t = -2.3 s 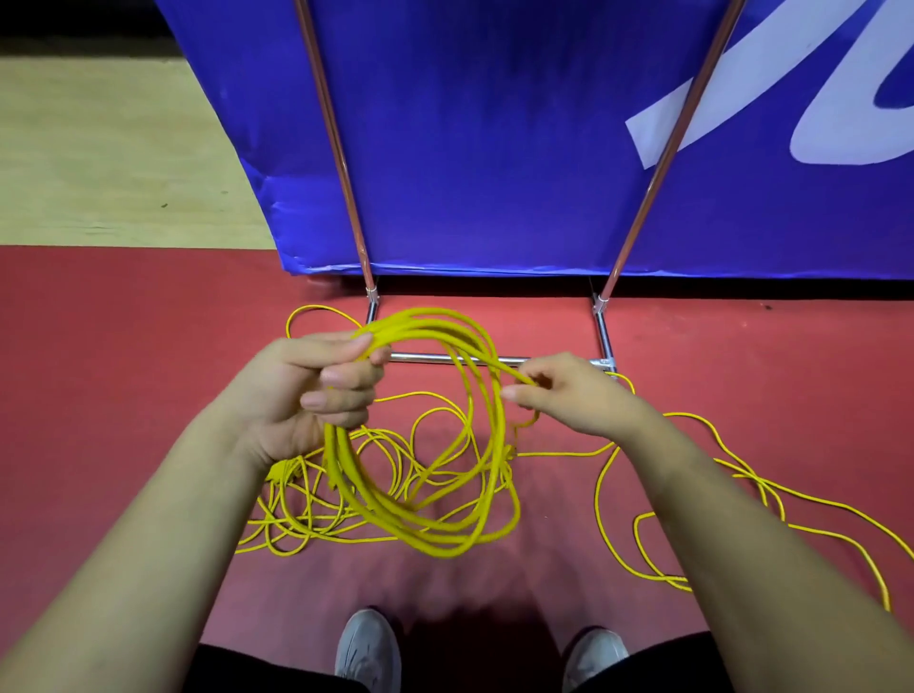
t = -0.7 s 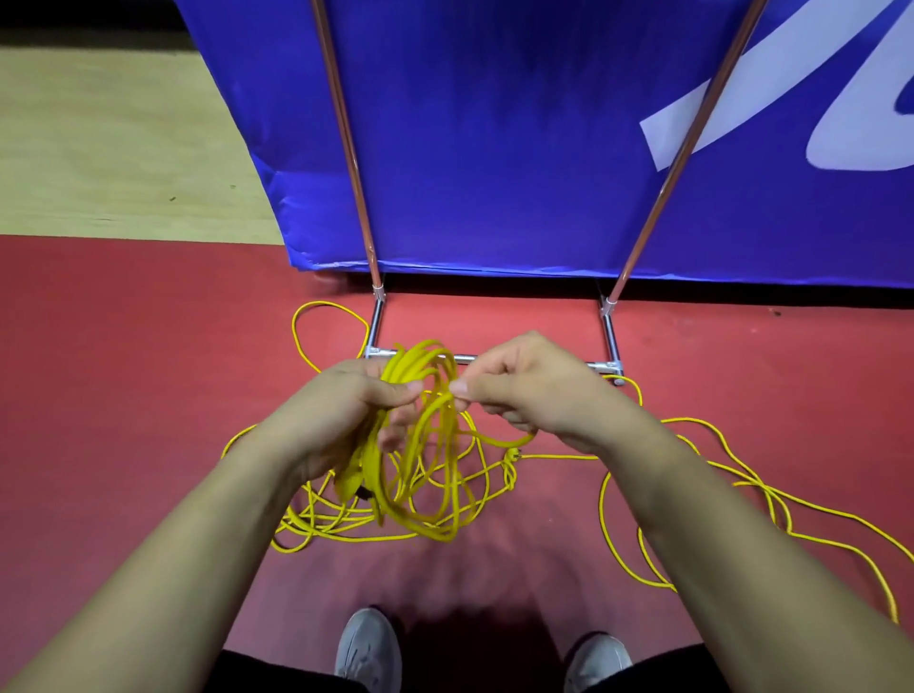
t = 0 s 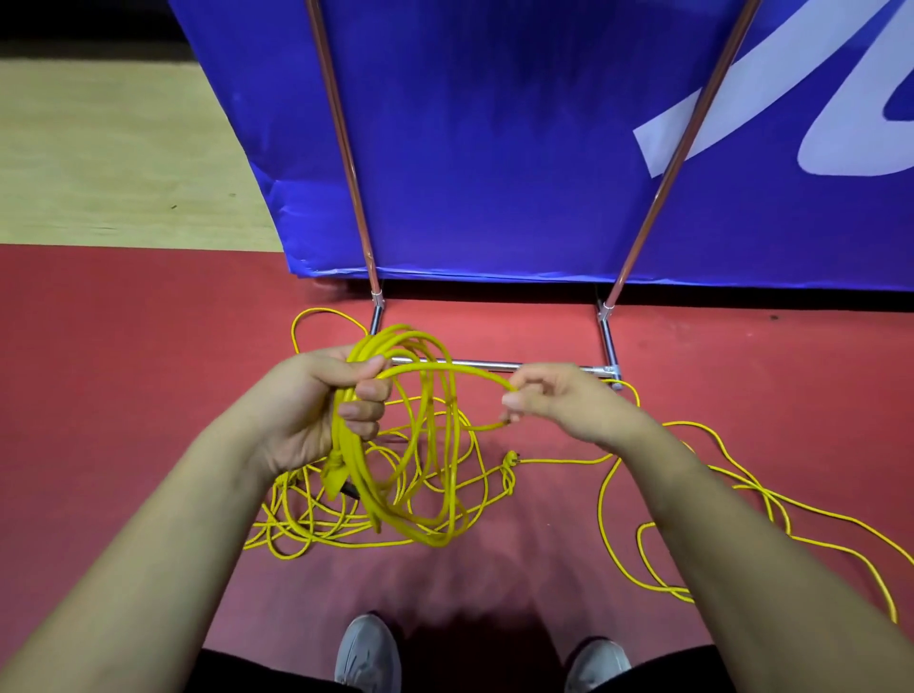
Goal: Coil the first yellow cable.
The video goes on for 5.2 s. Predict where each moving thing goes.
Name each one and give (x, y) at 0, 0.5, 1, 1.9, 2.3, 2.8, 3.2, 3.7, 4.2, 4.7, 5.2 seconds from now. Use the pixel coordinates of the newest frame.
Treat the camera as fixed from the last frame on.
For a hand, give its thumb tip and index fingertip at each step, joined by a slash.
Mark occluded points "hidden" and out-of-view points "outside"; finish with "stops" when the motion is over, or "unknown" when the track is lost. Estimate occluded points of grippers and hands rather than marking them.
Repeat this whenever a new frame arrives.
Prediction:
yellow extension cable: (400, 436) (394, 452) (369, 421) (439, 517) (439, 462) (366, 476) (415, 495) (390, 475) (365, 416) (349, 435) (442, 453)
left hand: (398, 373)/(385, 368) (418, 426)/(435, 417) (366, 368)/(342, 362) (449, 437)/(444, 446) (433, 395)/(430, 404) (421, 417)/(414, 450) (428, 403)/(420, 415) (406, 417)/(395, 426) (339, 332)/(337, 343) (383, 354)/(380, 373) (423, 367)/(417, 378)
right hand: (503, 402)/(510, 407) (453, 401)/(461, 424) (500, 396)/(516, 418) (571, 410)/(554, 428) (511, 419)/(540, 431) (503, 414)/(496, 423) (505, 424)/(525, 436) (545, 316)/(543, 341) (551, 438)/(564, 453) (520, 508)/(526, 524) (525, 429)/(531, 440)

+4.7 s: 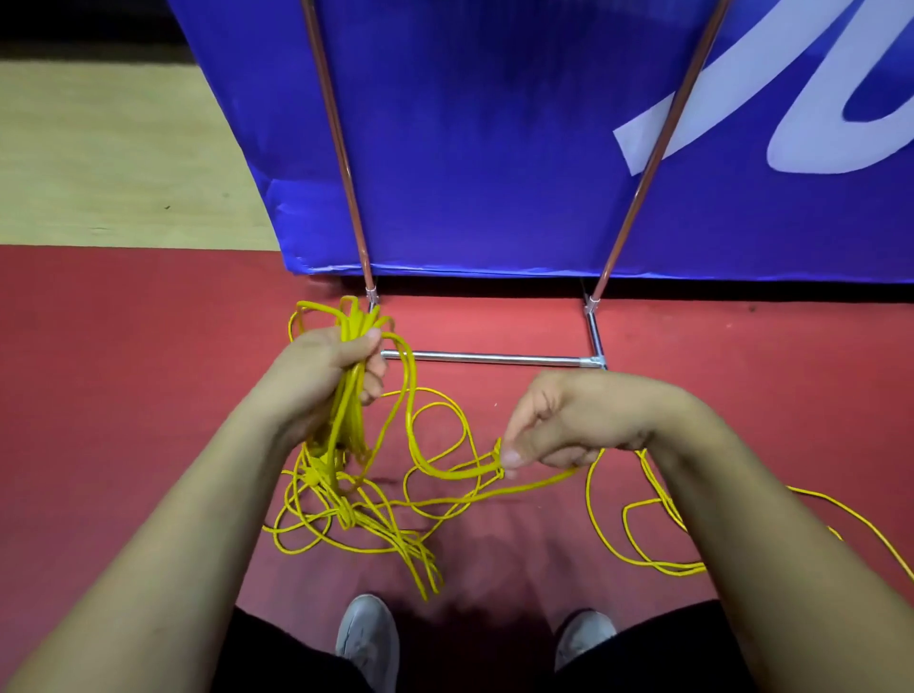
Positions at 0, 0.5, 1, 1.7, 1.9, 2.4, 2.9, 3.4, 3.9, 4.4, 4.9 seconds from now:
yellow extension cable: (354, 403) (437, 421) (407, 453) (359, 431) (414, 454) (385, 434) (390, 458) (389, 454) (414, 427) (329, 377) (369, 402)
left hand: (382, 333)/(381, 349) (419, 342)/(414, 352) (432, 390)/(427, 392) (390, 374)/(392, 387) (439, 403)/(440, 419) (404, 369)/(398, 372) (416, 393)/(426, 409) (403, 379)/(400, 387) (393, 331)/(383, 358) (311, 291)/(312, 318) (347, 320)/(356, 341)
right hand: (507, 463)/(512, 477) (513, 402)/(517, 412) (450, 375)/(458, 393) (512, 379)/(503, 387) (498, 408)/(494, 422) (503, 401)/(505, 417) (462, 395)/(459, 417) (499, 380)/(494, 388) (498, 362)/(511, 375) (547, 273)/(532, 282) (538, 343)/(535, 355)

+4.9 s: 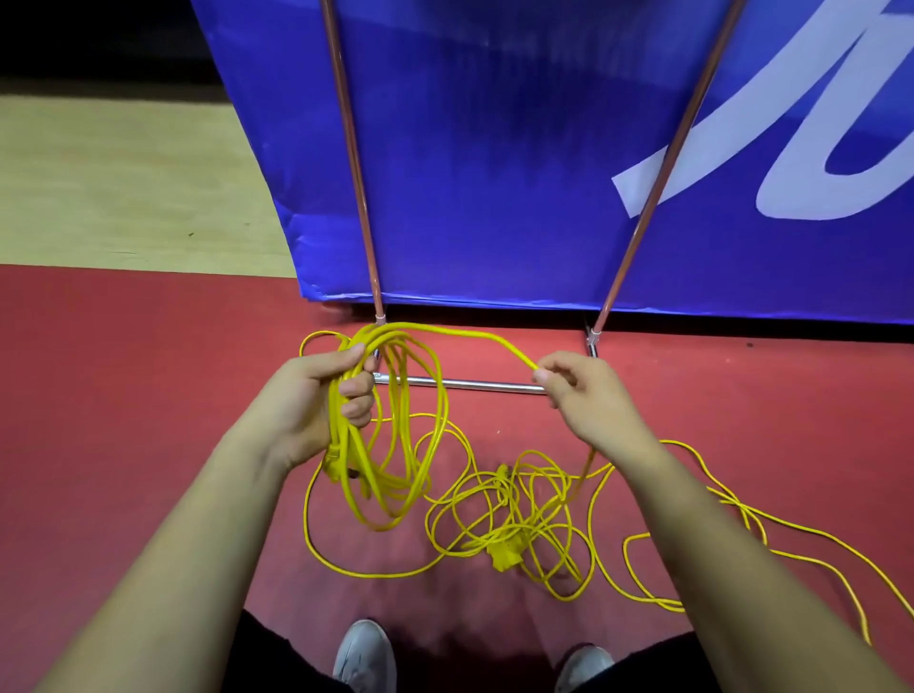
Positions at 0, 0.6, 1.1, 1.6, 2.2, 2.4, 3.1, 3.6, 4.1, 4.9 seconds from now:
yellow extension cable: (383, 423) (389, 444) (389, 457) (377, 396) (428, 432) (429, 439) (418, 427) (402, 458) (406, 450) (408, 466)
left hand: (366, 348)/(374, 367) (415, 383)/(415, 398) (413, 408)/(389, 417) (339, 327)/(343, 345) (446, 389)/(443, 400) (406, 352)/(406, 370) (398, 356)/(397, 365) (426, 413)/(429, 421) (428, 401)/(436, 416) (434, 412)/(428, 424)
right hand: (539, 373)/(535, 384) (503, 460)/(499, 475) (496, 383)/(489, 382) (549, 439)/(561, 451) (481, 382)/(482, 392) (513, 425)/(516, 430) (517, 433)/(526, 443) (459, 407)/(456, 415) (469, 410)/(461, 412) (477, 396)/(480, 404)

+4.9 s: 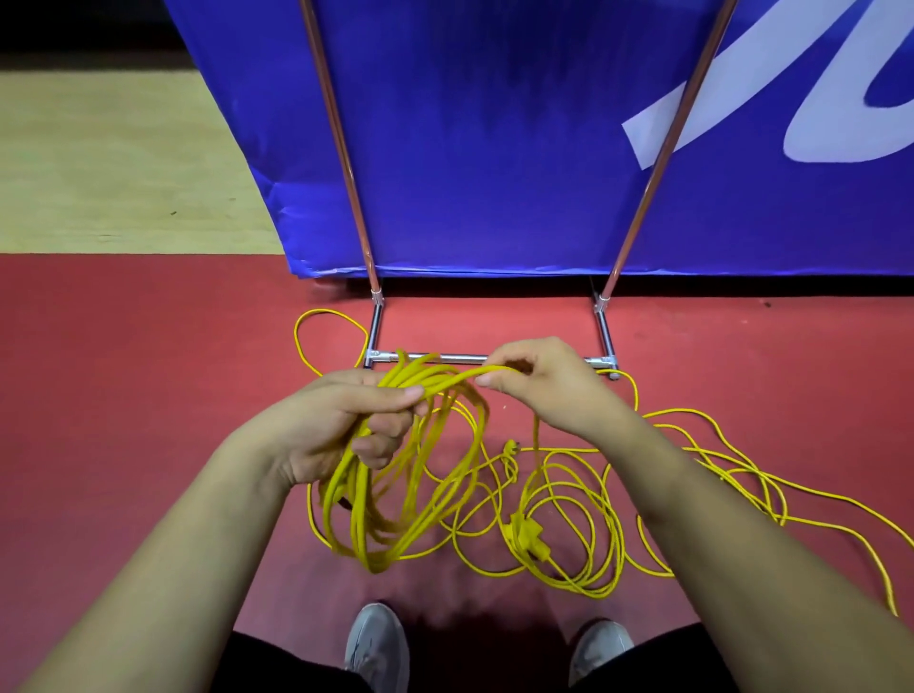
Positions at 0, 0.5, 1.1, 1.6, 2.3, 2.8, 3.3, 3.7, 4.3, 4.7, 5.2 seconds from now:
yellow extension cable: (403, 460) (374, 395) (399, 425) (371, 431) (375, 426) (363, 445) (380, 455) (403, 456) (400, 446) (366, 407) (369, 421)
left hand: (428, 400)/(423, 413) (341, 318)/(353, 339) (428, 405)/(437, 405) (385, 395)/(399, 388) (375, 385)/(386, 378) (355, 408)/(370, 403) (372, 433)/(396, 421) (412, 407)/(419, 404) (401, 387)/(404, 399) (359, 338)/(357, 345) (365, 356)/(372, 364)
right hand: (478, 376)/(483, 385) (524, 417)/(536, 419) (453, 381)/(458, 399) (513, 367)/(509, 369) (509, 417)/(520, 429) (518, 361)/(502, 357) (503, 367)/(489, 371) (456, 401)/(475, 411) (455, 392)/(472, 404) (527, 316)/(522, 335) (530, 323)/(510, 317)

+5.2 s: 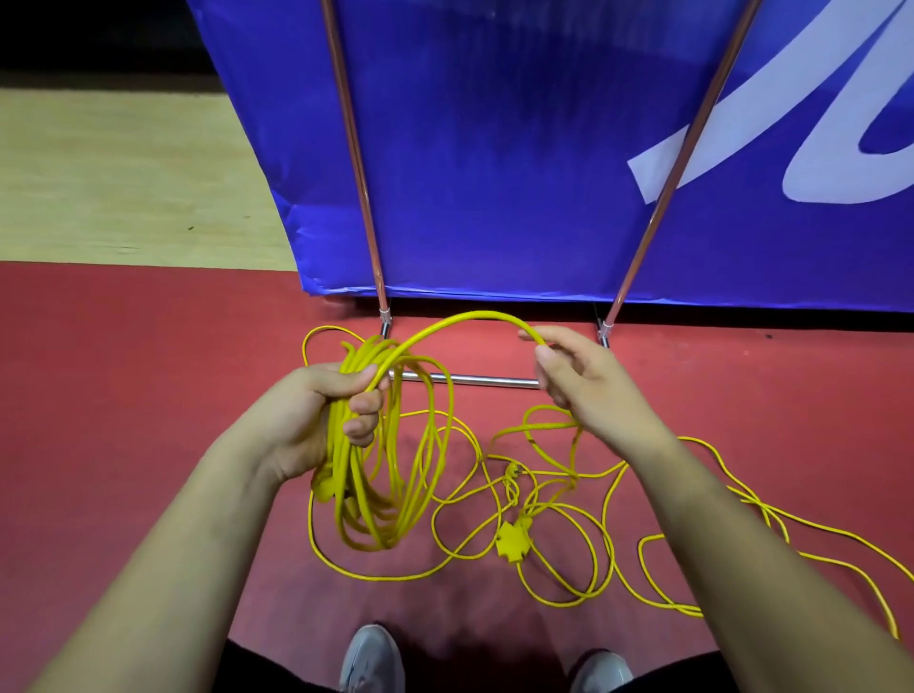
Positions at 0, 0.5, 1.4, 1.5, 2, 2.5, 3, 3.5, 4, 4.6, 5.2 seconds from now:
yellow extension cable: (383, 440) (396, 421) (405, 460) (415, 464) (364, 435) (376, 466) (416, 474) (409, 487) (382, 465) (419, 487) (348, 435)
left hand: (384, 378)/(387, 385) (349, 335)/(357, 354) (441, 426)/(441, 426) (441, 416)/(439, 413) (380, 382)/(367, 377) (388, 423)/(390, 419) (425, 406)/(421, 401) (430, 435)/(444, 439) (406, 405)/(388, 399) (435, 405)/(437, 421) (331, 356)/(328, 367)
right hand: (538, 350)/(519, 344) (533, 423)/(553, 436) (462, 412)/(462, 426) (464, 411)/(473, 424) (530, 455)/(541, 463) (510, 358)/(486, 360) (468, 421)/(484, 434) (477, 423)/(469, 425) (510, 429)/(513, 436) (488, 408)/(469, 400) (591, 387)/(584, 397)

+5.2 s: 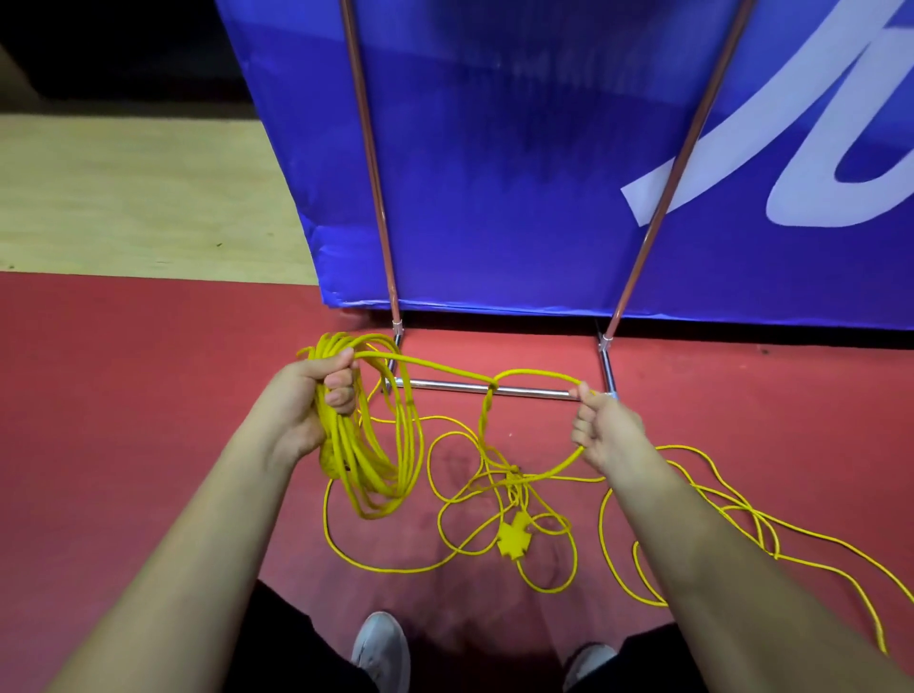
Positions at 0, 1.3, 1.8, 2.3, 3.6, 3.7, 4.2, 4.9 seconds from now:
yellow extension cable: (368, 423) (353, 340) (378, 265) (362, 344) (441, 486) (434, 465) (397, 415) (367, 387)
left hand: (357, 355)/(354, 364) (359, 245)/(354, 257) (356, 112)/(347, 118) (360, 249)/(361, 244) (444, 384)/(443, 398) (410, 364)/(410, 375) (375, 342)/(380, 343) (348, 327)/(360, 329)
right hand: (579, 389)/(572, 397) (565, 239)/(547, 244) (652, 91)/(656, 112) (623, 408)/(613, 405) (526, 378)/(516, 376) (576, 393)/(552, 383) (574, 396)/(566, 397) (543, 449)/(532, 457)

